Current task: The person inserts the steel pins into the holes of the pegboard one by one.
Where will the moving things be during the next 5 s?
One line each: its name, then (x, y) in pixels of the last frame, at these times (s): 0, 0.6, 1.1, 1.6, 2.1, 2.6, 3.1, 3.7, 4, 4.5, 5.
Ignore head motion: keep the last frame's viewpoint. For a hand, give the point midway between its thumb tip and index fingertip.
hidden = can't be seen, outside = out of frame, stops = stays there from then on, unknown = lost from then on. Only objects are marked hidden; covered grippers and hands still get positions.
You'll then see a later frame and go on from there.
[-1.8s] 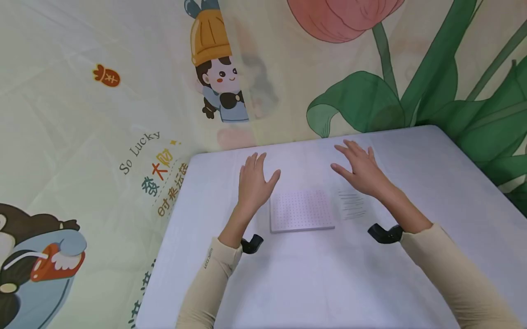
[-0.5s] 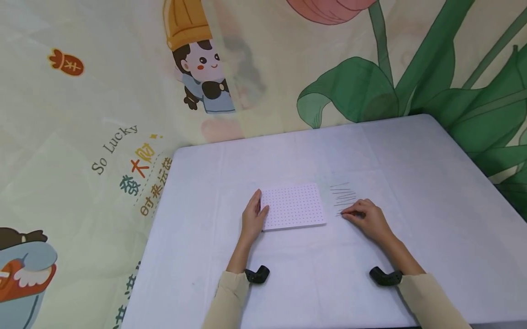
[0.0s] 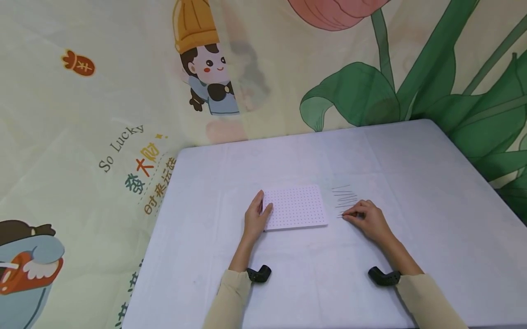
thin steel pin: (343, 218) (344, 216) (342, 210) (327, 199) (313, 201) (304, 210) stops
right hand: (344, 217) (344, 216) (342, 209) (327, 199) (313, 201) (303, 209) (302, 210) (301, 212) (302, 212) (302, 212) (342, 206)

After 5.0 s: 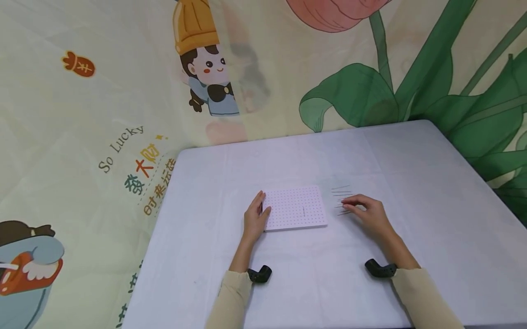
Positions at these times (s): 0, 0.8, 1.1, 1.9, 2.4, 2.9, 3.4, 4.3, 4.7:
thin steel pin: (344, 214) (344, 214) (344, 214) (345, 216) (345, 214) (333, 197) (305, 205) (303, 210) (302, 209)
right hand: (341, 206) (345, 214) (344, 215) (345, 217) (345, 213) (332, 197) (306, 202) (302, 208) (302, 209)

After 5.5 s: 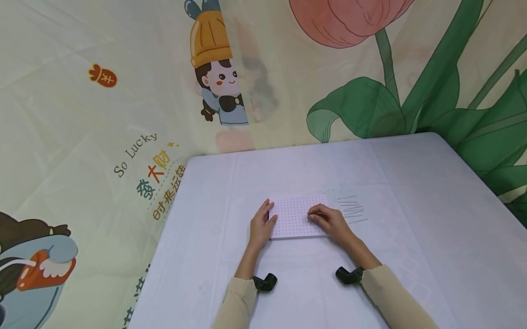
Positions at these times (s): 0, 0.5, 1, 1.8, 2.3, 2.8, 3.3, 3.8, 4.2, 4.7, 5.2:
thin steel pin: (357, 221) (357, 221) (357, 221) (357, 221) (353, 221) (353, 221) (343, 210) (323, 203) (311, 209) (308, 211) (307, 214)
right hand: (309, 216) (332, 207) (355, 218) (354, 222) (354, 223) (354, 222) (344, 211) (322, 202) (312, 205) (309, 209) (307, 212)

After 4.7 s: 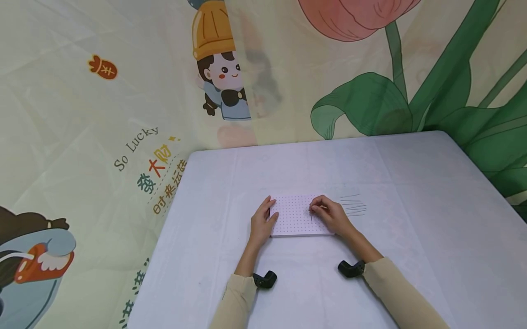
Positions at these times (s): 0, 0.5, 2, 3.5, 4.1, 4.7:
right hand: (311, 208) (310, 211) (333, 201) (353, 215) stops

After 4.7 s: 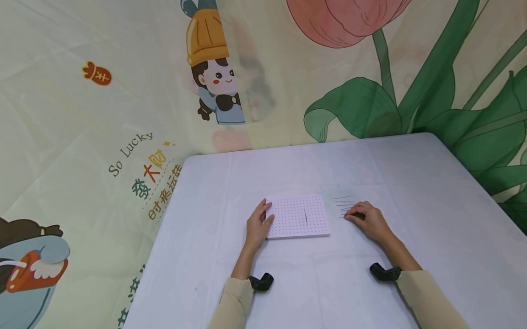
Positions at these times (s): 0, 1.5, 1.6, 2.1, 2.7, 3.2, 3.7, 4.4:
thin steel pin: (346, 218) (307, 209) stops
right hand: (346, 217) (308, 206) (307, 207) (305, 209) (305, 211) (306, 208) (339, 205) (351, 211)

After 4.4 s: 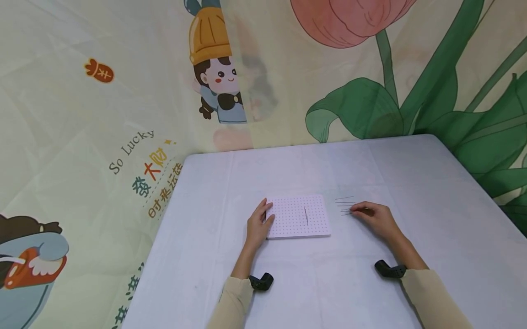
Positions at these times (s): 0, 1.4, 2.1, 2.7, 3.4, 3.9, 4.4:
thin steel pin: (348, 213) (348, 213) (348, 215) (350, 213) (336, 203) (308, 204) (305, 206)
right hand: (352, 212) (347, 214) (349, 216) (350, 213) (337, 199) (309, 202) (306, 205)

